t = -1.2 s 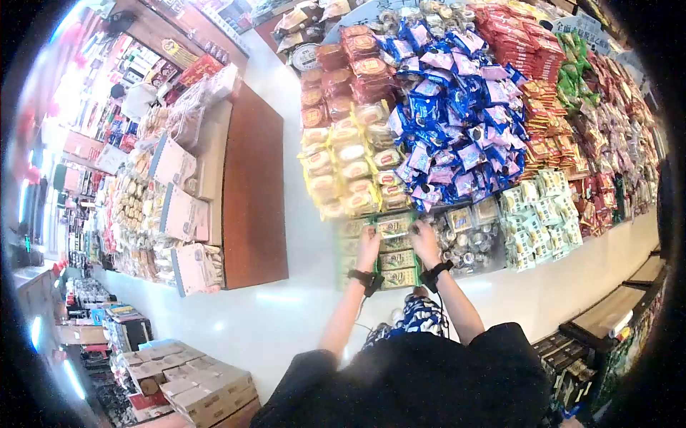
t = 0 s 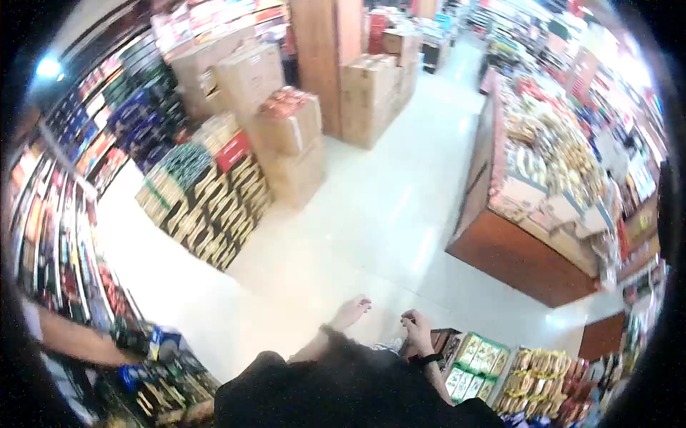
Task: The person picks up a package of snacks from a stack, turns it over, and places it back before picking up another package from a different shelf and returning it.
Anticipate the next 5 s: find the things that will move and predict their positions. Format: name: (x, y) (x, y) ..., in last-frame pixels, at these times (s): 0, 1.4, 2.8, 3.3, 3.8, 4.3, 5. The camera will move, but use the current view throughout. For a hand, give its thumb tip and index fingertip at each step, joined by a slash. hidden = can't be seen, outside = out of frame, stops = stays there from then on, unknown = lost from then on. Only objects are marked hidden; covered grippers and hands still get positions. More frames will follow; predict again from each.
green-edged cream snack package: hidden (147, 198) (141, 199) (144, 203) (169, 199) (223, 234) (296, 305)
left hand: (369, 303)/(370, 301) (204, 254)/(208, 254) (151, 220)/(152, 221) (155, 225)/(155, 224) (178, 217)/(180, 214) (235, 236)/(241, 235) (307, 295)/(319, 295)
right hand: (406, 319)/(404, 317) (210, 227)/(211, 227) (157, 211)/(159, 207) (157, 218)/(158, 216) (190, 214)/(193, 211) (244, 255)/(251, 251) (296, 321)/(308, 325)

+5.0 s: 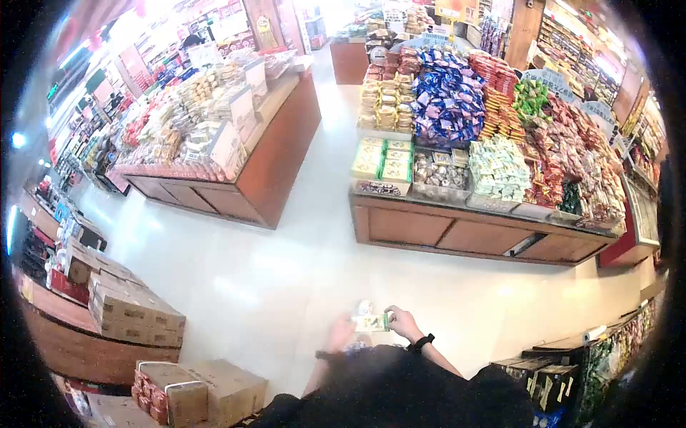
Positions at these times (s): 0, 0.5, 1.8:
green-edged cream snack package: (371, 322) (381, 239) (405, 126)
left hand: (356, 325)/(350, 314) (365, 246)/(363, 244) (394, 145)/(393, 146)
right hand: (388, 325)/(386, 312) (398, 259)/(402, 250) (408, 154)/(415, 151)

